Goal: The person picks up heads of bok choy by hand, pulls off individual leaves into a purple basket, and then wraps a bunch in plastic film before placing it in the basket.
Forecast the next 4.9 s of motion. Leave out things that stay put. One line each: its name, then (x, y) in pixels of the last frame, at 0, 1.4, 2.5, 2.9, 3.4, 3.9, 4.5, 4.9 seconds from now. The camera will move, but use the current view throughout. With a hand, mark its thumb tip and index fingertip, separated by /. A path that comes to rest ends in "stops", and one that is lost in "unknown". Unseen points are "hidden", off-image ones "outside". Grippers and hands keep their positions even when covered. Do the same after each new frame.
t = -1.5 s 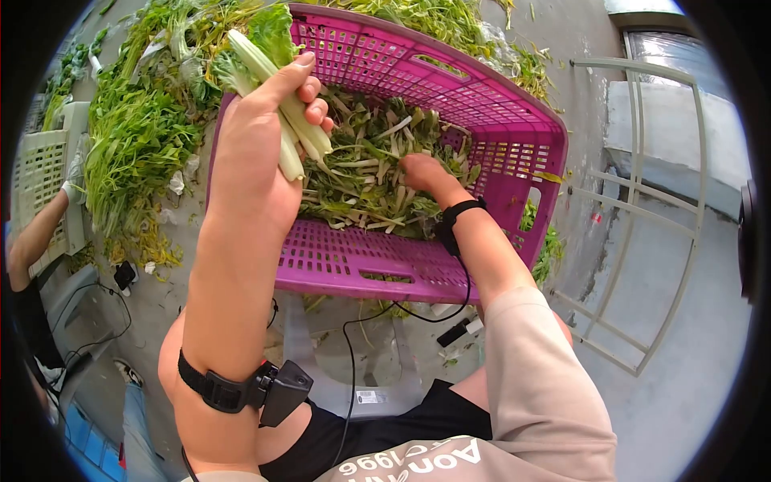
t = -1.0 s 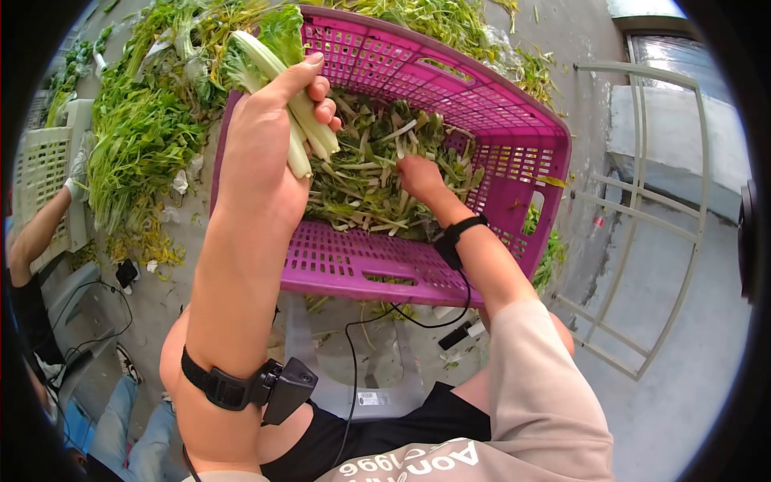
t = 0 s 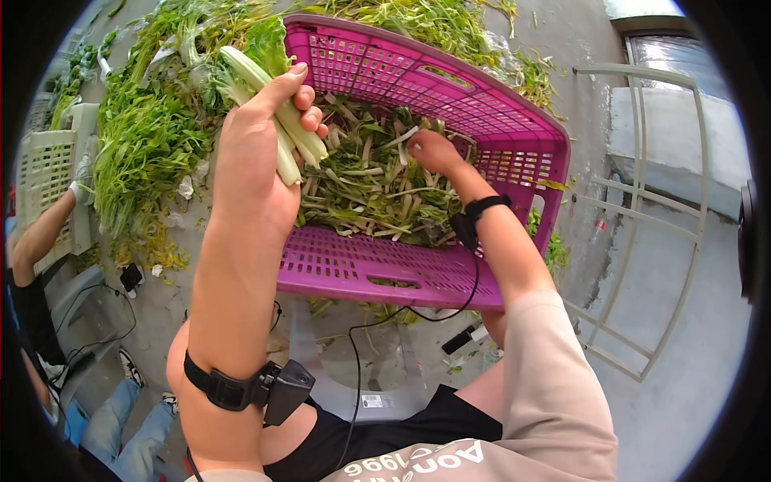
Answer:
bunch of bok choy leaves: (272, 99) (330, 89) (295, 100) (297, 95) (301, 106) (476, 171) (375, 144) (381, 160)
white-stemmed bok choy leaf: (406, 136) (370, 62) hidden hidden hidden hidden hidden hidden
bok choy stalk with yellowed leaf: hidden hidden hidden hidden (408, 147) (503, 243) (499, 166) (488, 172)
left hand: (297, 70)/(299, 77) (383, 97)/(367, 109) (328, 79)/(330, 85) (329, 77)/(327, 93) (336, 84)/(338, 93) (455, 221)/(460, 193) (413, 167)/(405, 165) (413, 163)/(411, 155)
right hand: (415, 151)/(409, 142) (415, 90)/(389, 74) (400, 146)/(399, 139) (411, 152)/(412, 146) (426, 150)/(420, 144) (477, 214)/(465, 203) (512, 187)/(505, 176) (504, 201)/(499, 176)

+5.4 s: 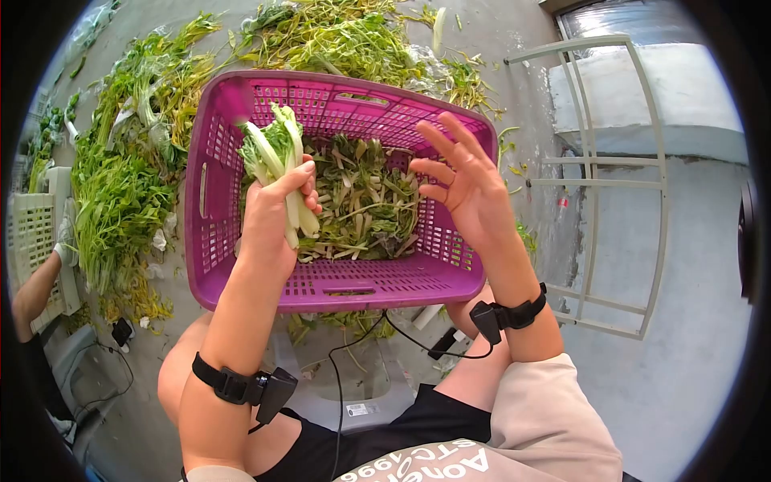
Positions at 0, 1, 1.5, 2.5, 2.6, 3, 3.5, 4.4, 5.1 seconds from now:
bunch of bok choy leaves: (282, 169) (244, 156) (249, 158) (263, 162) (266, 163) (266, 167) (279, 167) (310, 177) (221, 155)
curved bok choy leaf: hidden hidden (367, 194) (414, 177) (411, 187) (440, 168) (411, 162) hidden hidden
left hand: (309, 164)/(310, 157) (257, 135)/(262, 138) (263, 138)/(267, 138) (291, 150)/(293, 153) (293, 151)/(295, 153) (295, 153)/(294, 162) (309, 157)/(307, 165) (336, 174)/(335, 167) (229, 132)/(241, 126)
right hand: (457, 152)/(439, 123) (368, 204)/(378, 191) (368, 205)/(373, 201) (409, 218)/(405, 206) (403, 224)/(401, 214) (414, 204)/(420, 196) (411, 196)/(416, 196) (360, 225)/(354, 225) (365, 191)/(365, 183)

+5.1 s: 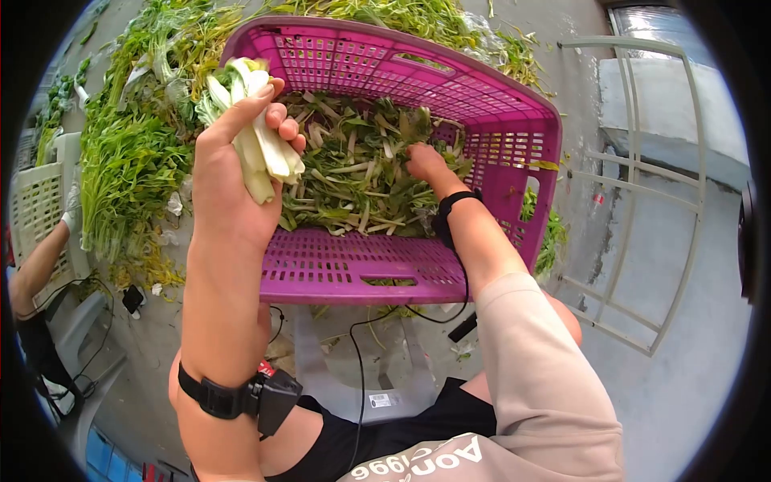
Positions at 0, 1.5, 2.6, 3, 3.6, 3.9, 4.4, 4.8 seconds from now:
bunch of bok choy leaves: (249, 120) (303, 119) (251, 98) (350, 103) (220, 104) (193, 117) (198, 115) (220, 104)
white-stemmed bok choy leaf: hidden hidden (393, 125) (411, 199) hidden hidden hidden hidden
slim bok choy leaf: hidden hidden hidden hidden hidden hidden (350, 117) (388, 111)
left hand: (262, 89)/(280, 81) (359, 91)/(358, 91) (289, 92)/(287, 86) (380, 174)/(379, 142) (256, 87)/(262, 80) (200, 81)/(215, 68) (228, 89)/(238, 75) (274, 95)/(271, 81)
right hand: (409, 163)/(409, 154) (491, 144)/(455, 109) (413, 135)/(412, 128) (466, 181)/(448, 166) (373, 100)/(371, 91) (355, 177)/(348, 170) (363, 135)/(363, 128) (387, 115)/(397, 111)

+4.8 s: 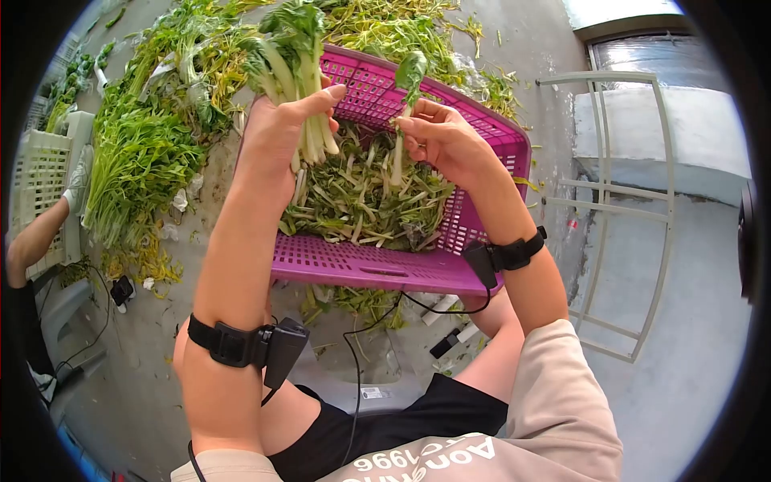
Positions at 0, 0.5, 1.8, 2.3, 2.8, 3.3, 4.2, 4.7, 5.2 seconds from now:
bunch of bok choy leaves: (299, 90) (291, 98) (263, 97) (270, 102) (270, 95) (337, 106) (373, 128) (407, 138) (480, 195)
small bent bok choy leaf: hidden hidden hidden hidden (372, 121) (408, 85) hidden hidden hidden
roll of plastic film: hidden hidden hidden hidden hidden hidden hidden (550, 354) (489, 313)
left hand: (343, 91)/(332, 85) (331, 94)/(329, 89) (275, 73)/(276, 74) (281, 65)/(283, 65) (297, 74)/(298, 74) (378, 117)/(367, 110) (380, 125)/(380, 126) (396, 156)/(405, 138) (470, 258)/(437, 199)
right hand: (404, 120)/(408, 119) (361, 100)/(357, 106) (408, 135)/(410, 128) (348, 232)/(339, 231) (389, 134)/(384, 122) (426, 84)/(413, 73) (530, 206)/(519, 189) (599, 348)/(596, 343) (487, 321)/(483, 322)

